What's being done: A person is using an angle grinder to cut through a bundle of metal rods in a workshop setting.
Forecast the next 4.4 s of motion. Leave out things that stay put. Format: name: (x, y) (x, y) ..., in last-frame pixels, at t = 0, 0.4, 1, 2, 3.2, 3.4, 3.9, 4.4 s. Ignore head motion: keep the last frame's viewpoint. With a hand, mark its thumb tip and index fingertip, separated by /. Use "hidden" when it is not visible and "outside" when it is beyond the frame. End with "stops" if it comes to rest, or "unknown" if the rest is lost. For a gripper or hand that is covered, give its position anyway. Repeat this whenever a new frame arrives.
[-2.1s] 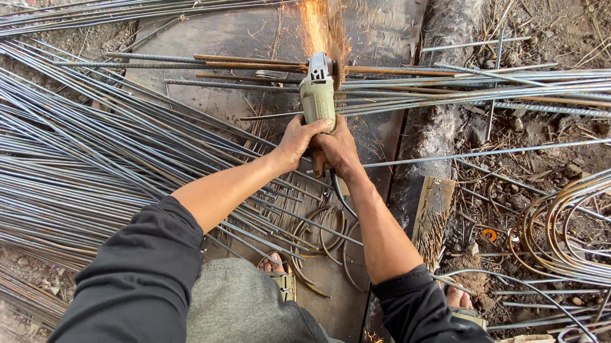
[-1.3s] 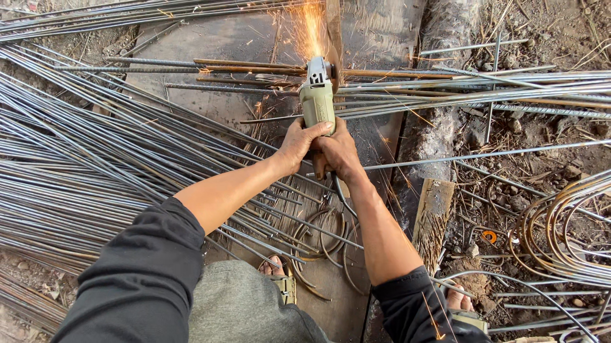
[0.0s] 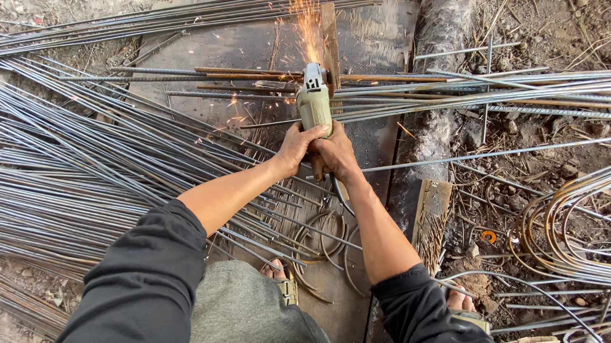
pale green angle grinder: (315, 105) (315, 105) (315, 105) (314, 107) (313, 108) (314, 110) (315, 118) (312, 110)
right hand: (307, 147)/(326, 131) (307, 148)/(325, 131) (304, 150)/(323, 131) (307, 150)/(325, 132) (306, 150)/(322, 133) (305, 155)/(322, 135) (306, 160)/(323, 140) (300, 154)/(318, 135)

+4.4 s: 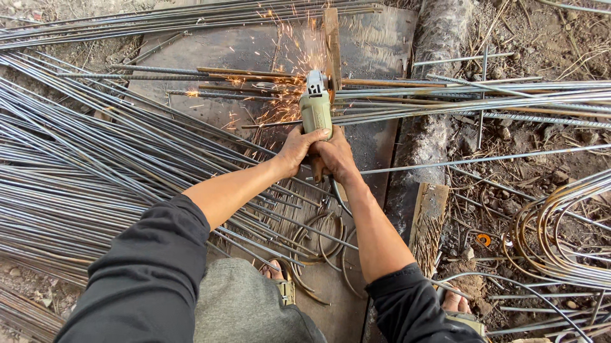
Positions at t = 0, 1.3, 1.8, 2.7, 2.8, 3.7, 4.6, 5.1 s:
left hand: (332, 135)/(321, 132) (334, 136)/(322, 133) (334, 137)/(322, 134) (332, 137)/(321, 135) (334, 140)/(322, 138) (336, 145)/(324, 142) (337, 146)/(324, 143) (332, 144)/(323, 141)
right hand: (304, 154)/(321, 136) (303, 155)/(321, 137) (306, 155)/(323, 136) (307, 154)/(325, 134) (307, 156)/(325, 137) (308, 164)/(324, 145) stops

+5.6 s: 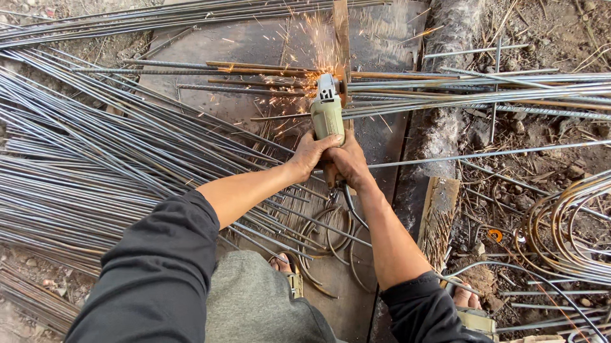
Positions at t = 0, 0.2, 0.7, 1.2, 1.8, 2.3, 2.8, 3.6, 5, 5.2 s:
left hand: (342, 140)/(333, 136) (343, 139)/(332, 137) (346, 141)/(333, 138) (346, 142)/(334, 137) (347, 141)/(335, 137) (344, 142)/(333, 136) (343, 147)/(333, 141) (345, 149)/(334, 144) (348, 145)/(335, 141) (350, 149)/(336, 146)

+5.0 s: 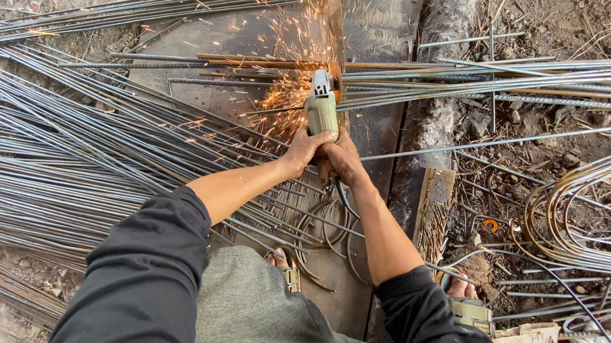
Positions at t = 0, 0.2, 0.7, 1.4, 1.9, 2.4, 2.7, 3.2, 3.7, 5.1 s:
left hand: (343, 137)/(329, 133) (345, 141)/(331, 138) (343, 142)/(330, 139) (347, 141)/(332, 137) (348, 144)/(332, 142) (347, 143)/(332, 140) (346, 146)/(332, 143) stops

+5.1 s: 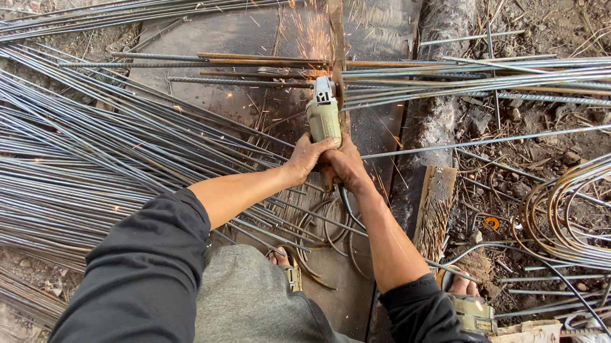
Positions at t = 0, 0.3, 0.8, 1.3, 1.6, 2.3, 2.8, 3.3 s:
right hand: (313, 159)/(328, 140) (316, 165)/(332, 143) (317, 164)/(333, 143) (313, 164)/(328, 147) (313, 172)/(328, 152) stops

